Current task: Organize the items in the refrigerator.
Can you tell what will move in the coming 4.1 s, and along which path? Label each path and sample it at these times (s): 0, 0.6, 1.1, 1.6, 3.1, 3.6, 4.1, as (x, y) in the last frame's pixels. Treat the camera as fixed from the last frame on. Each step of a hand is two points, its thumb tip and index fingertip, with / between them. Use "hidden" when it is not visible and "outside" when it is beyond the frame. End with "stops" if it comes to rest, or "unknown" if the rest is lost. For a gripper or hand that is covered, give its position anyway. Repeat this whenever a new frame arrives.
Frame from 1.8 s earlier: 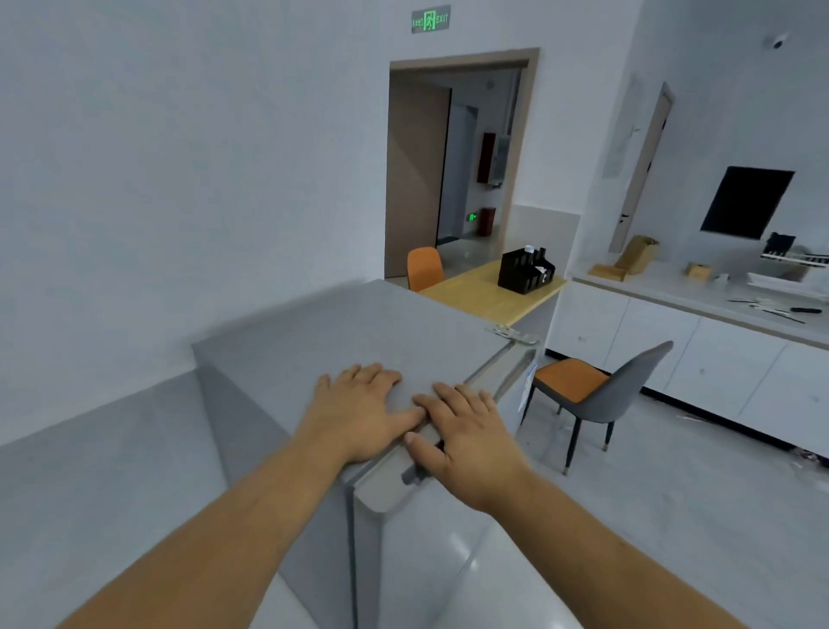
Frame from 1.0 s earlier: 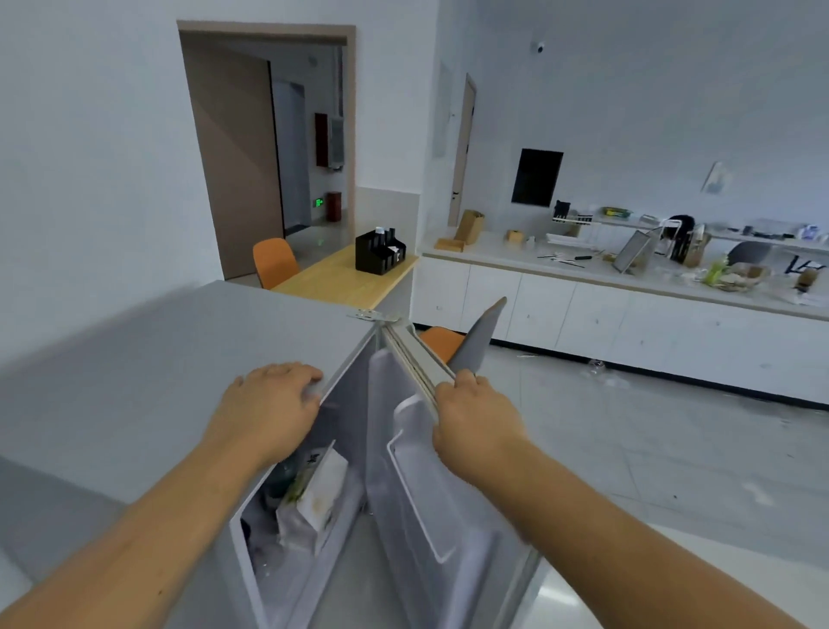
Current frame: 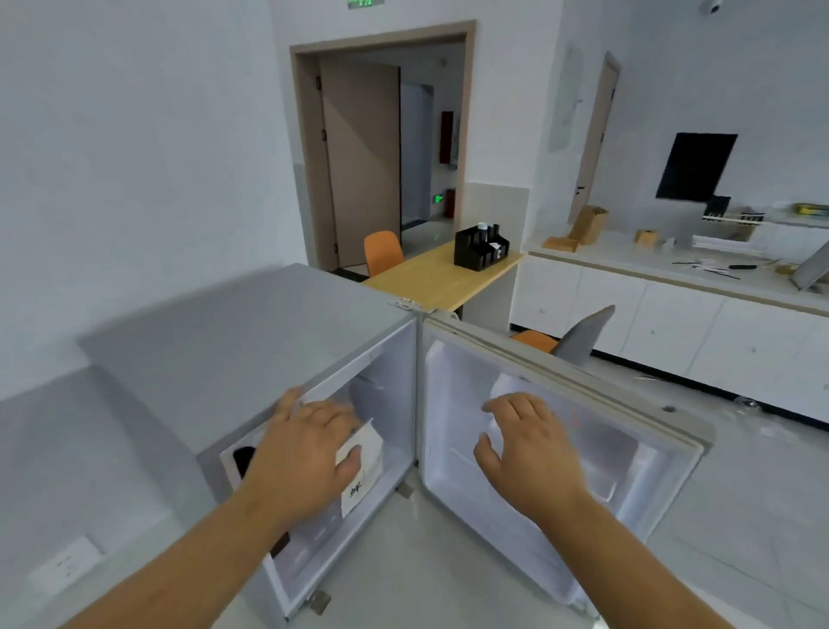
white carton with yellow label: (361, 467) (351, 458) (372, 460) (361, 430) (355, 420) stops
clear plastic cup: hidden hidden (295, 493) (295, 493) (295, 493) (307, 469) hidden
clear plastic cup: hidden hidden hidden hidden (340, 476) (338, 477) (340, 457)
left hand: (353, 451)/(350, 430) (345, 485)/(336, 485) (379, 487)/(372, 477) (376, 452)/(376, 454) (333, 496)/(319, 484) (335, 492)/(330, 472) (338, 500)/(345, 482)
right hand: (484, 435)/(485, 408) (329, 451)/(339, 463) (365, 441)/(370, 444) (368, 413)/(365, 402) (365, 486)/(363, 477) (339, 460)/(342, 470) (324, 463)/(343, 446)

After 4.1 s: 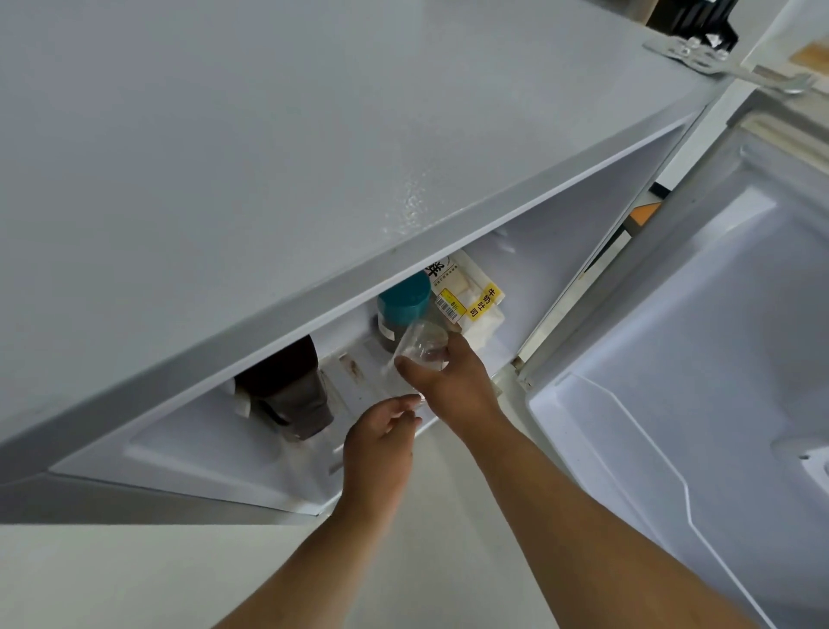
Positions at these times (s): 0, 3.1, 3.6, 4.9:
clear plastic cup: hidden hidden (396, 384) (468, 515)
clear plastic cup: (422, 348) hidden (437, 366) (592, 552)
dark brown lidded container: (288, 388) (363, 360) (328, 381) (328, 381)
dark brown lidded container: hidden (408, 328) (371, 351) (371, 351)
left hand: (409, 414)/(425, 396) (388, 397)/(357, 386) (439, 418)/(419, 394) (485, 560)/(460, 462)
right hand: (398, 355)/(430, 329) (405, 369)/(406, 332) (437, 375)/(445, 326) (563, 557)/(582, 478)

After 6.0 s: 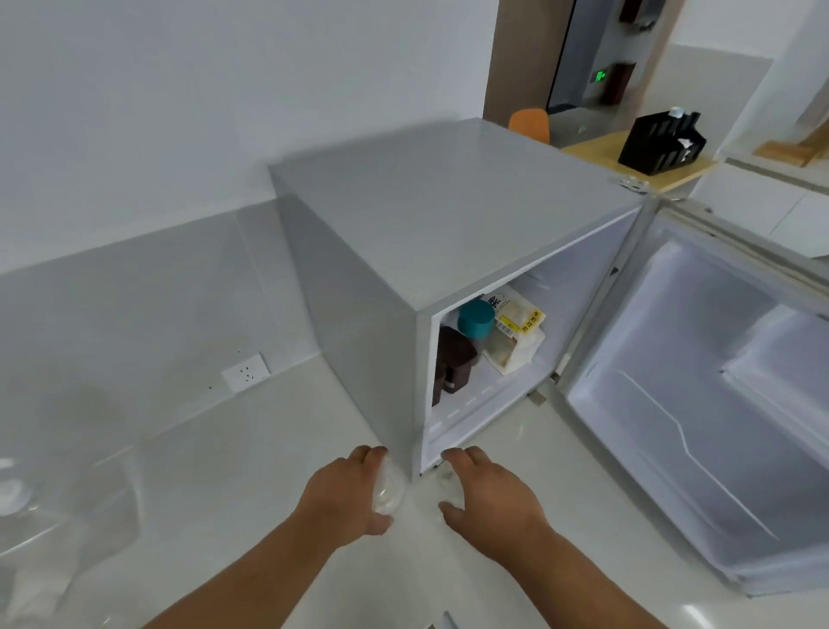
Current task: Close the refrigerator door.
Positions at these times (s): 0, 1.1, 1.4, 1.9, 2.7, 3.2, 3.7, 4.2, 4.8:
grey mini fridge door: (712, 396) (712, 396) (712, 396) (712, 396) (712, 396) (697, 418) (629, 392) (520, 362) (548, 325)
clear plastic cup: (386, 485) (324, 505) (347, 497) hidden hidden hidden hidden hidden hidden
clear plastic cup: (449, 481) (361, 498) (369, 504) hidden hidden hidden hidden hidden hidden
left hand: (395, 521)/(381, 449) (323, 531)/(326, 466) (349, 509)/(346, 478) (530, 472)/(527, 420) (668, 170)/(647, 125) (537, 230)/(535, 225) (542, 224)/(536, 220) (543, 229)/(538, 217) (661, 218)/(642, 168)
right hand: (440, 499)/(445, 449) (365, 515)/(366, 477) (387, 503)/(398, 467) (546, 440)/(560, 401) outside outside (727, 332)/(693, 335) (556, 272)/(552, 258) (679, 241)/(724, 192)

